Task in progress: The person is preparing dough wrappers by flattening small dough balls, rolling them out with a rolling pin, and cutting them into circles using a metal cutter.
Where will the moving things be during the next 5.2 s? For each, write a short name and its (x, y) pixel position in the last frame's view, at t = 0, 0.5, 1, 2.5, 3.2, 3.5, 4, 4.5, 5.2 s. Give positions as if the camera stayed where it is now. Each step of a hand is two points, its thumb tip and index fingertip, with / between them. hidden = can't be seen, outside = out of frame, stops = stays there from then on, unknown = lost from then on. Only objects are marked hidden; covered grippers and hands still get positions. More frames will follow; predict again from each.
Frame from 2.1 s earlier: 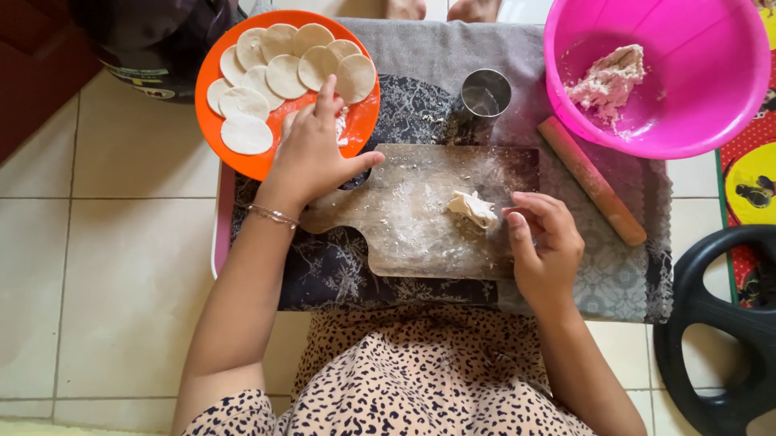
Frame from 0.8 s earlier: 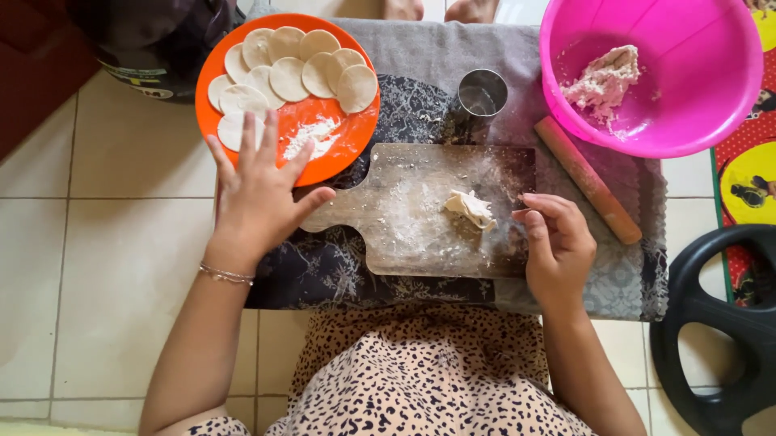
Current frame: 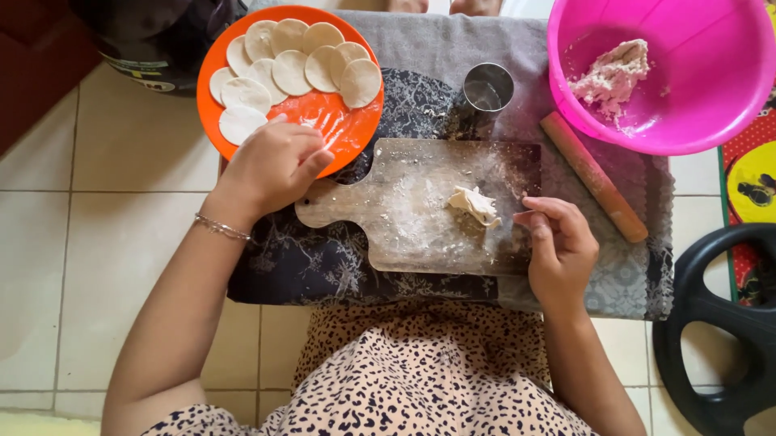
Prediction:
small piece of dough: (473, 205) (473, 205) (473, 205) (567, 196) (561, 196) (565, 198) (554, 198) (503, 184) (490, 193)
left hand: (334, 154)/(328, 143) (342, 151)/(325, 153) (317, 137)/(309, 146) (444, 242)/(440, 246) (481, 183)/(481, 191) (467, 203)/(461, 201) (474, 205)/(479, 205) (467, 179)/(462, 172) (499, 214)/(493, 195)
right hand: (538, 214)/(528, 205) (536, 216)/(525, 207) (536, 216)/(526, 207) (566, 215)/(568, 190) (558, 215)/(560, 196) (566, 223)/(566, 193) (554, 222)/(552, 195) (504, 206)/(518, 164) (495, 171)/(474, 158)

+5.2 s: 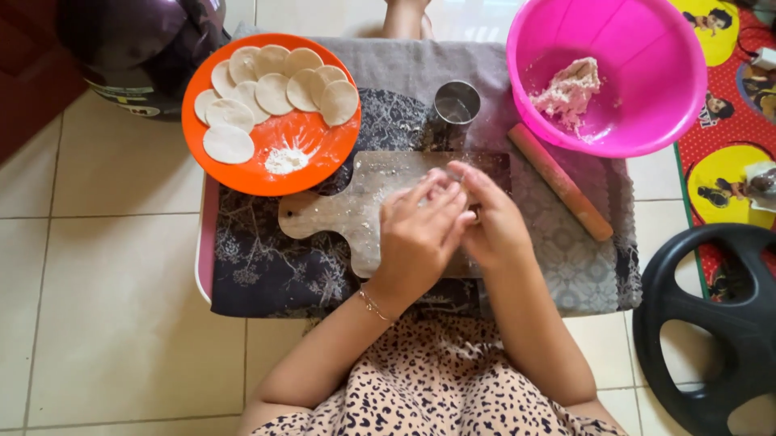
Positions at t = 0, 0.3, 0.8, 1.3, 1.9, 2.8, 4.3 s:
small piece of dough: (468, 192) (462, 196) (453, 202) (389, 190) (430, 193) hidden (496, 185)
left hand: (476, 209)/(469, 192) (465, 248)/(466, 215) (461, 217)/(468, 175) (375, 152)/(389, 157) (439, 199)/(433, 167) (431, 164)/(424, 144) (426, 165)/(419, 150)
right hand: (472, 172)/(453, 161) (526, 152)/(495, 199) (471, 192)/(448, 192) (482, 188)/(464, 186) (489, 180)/(466, 174) (510, 148)/(494, 202) (497, 144)/(487, 191)

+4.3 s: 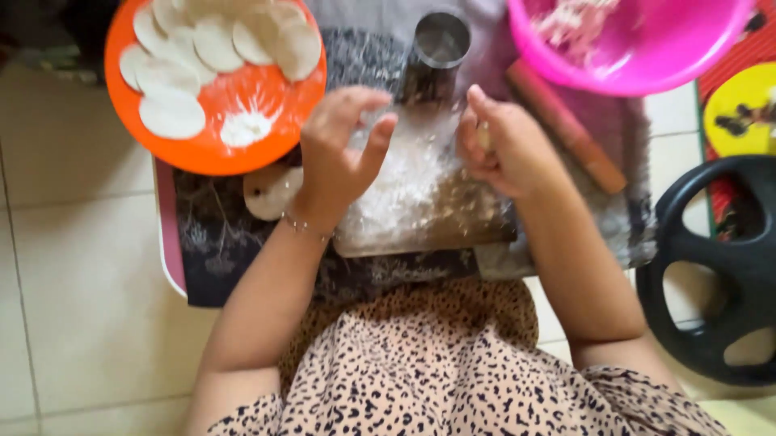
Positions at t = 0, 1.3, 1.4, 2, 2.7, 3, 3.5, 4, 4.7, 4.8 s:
small piece of dough: (484, 136) (497, 133) (491, 135) (476, 128) (503, 121) (526, 115) (510, 112) (519, 112) (494, 122) (489, 124)
left hand: (398, 117)/(389, 99) (392, 123)/(388, 107) (392, 121)/(388, 107) (365, 107)/(372, 107) (351, 90)/(379, 102) (345, 85)/(374, 100) (343, 83)/(372, 99) (341, 85)/(370, 102) (345, 89)/(373, 104) (345, 90)/(374, 104)
right hand: (483, 86)/(474, 144) (509, 77)/(482, 147) (492, 87)/(467, 110) (475, 96)/(468, 107) (524, 71)/(491, 128) (579, 63)/(526, 131) (519, 66)/(492, 101) (554, 58)/(517, 134) (499, 77)/(482, 118) (495, 76)/(476, 116)

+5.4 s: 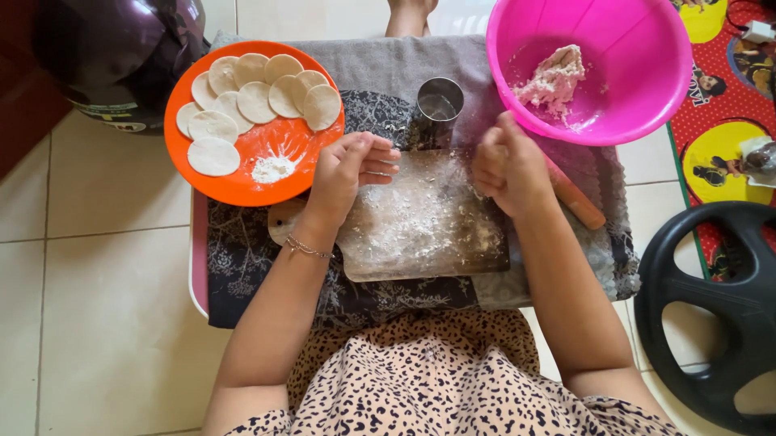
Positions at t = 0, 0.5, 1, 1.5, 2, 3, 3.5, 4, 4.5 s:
small piece of dough: (488, 165) (491, 166) (503, 155) (496, 159) (491, 164) (501, 159) (501, 155) (500, 152) hidden
right hand: (507, 118)/(490, 150) (514, 117)/(473, 160) (516, 110)/(502, 169) (536, 113)/(508, 171) (503, 120)/(468, 139) (499, 126)/(486, 152) (539, 106)/(517, 163) (514, 109)/(481, 140) (547, 107)/(519, 167)

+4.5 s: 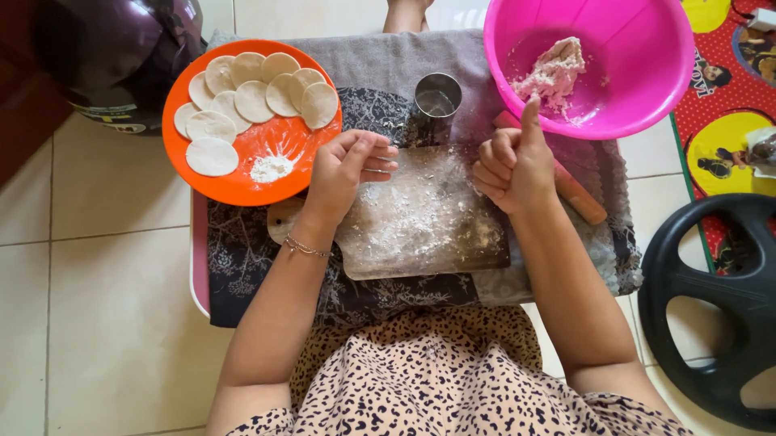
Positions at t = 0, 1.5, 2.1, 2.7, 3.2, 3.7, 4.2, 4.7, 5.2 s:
small piece of dough: hidden (487, 164) (482, 158) hidden hidden hidden hidden hidden (457, 148)
left hand: (368, 133)/(385, 143) (366, 135)/(383, 144) (366, 137)/(383, 144) (372, 143)/(377, 154) (380, 172)/(379, 161) (362, 161)/(373, 151) (371, 172)/(374, 161) (367, 158)/(369, 159) (390, 159)/(390, 153)
right hand: (546, 103)/(519, 164) (489, 118)/(478, 150) (481, 128)/(476, 131) (485, 136)/(477, 188) (507, 124)/(494, 179) (482, 130)/(490, 175) (473, 140)/(480, 128) (509, 128)/(495, 149) (482, 132)/(447, 134)

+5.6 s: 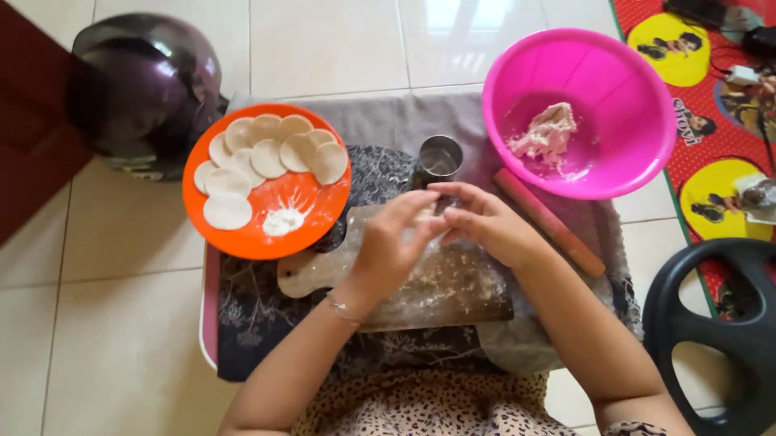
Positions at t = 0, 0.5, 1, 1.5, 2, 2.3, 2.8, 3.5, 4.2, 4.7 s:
small piece of dough: (427, 204) (402, 210) (378, 215) (380, 215) (369, 229) (366, 228) (362, 227) (362, 216) (379, 201) (366, 236)
left hand: (431, 221)/(437, 195) (360, 183)/(371, 216) (378, 185)/(387, 197) (374, 193)/(387, 202) (356, 189)/(375, 217) (345, 194)/(367, 214) (336, 187)/(364, 203) (353, 190)/(378, 194) (359, 192)/(373, 185) (338, 186)/(365, 210)
right hand: (449, 208)/(434, 181) (466, 186)/(462, 183) (468, 185)/(462, 185) (484, 178)/(474, 180) (478, 178)/(476, 180) (477, 175)/(475, 181) (479, 173)/(476, 181) (481, 171)/(474, 184) (486, 170)/(473, 180) (491, 168)/(472, 180)

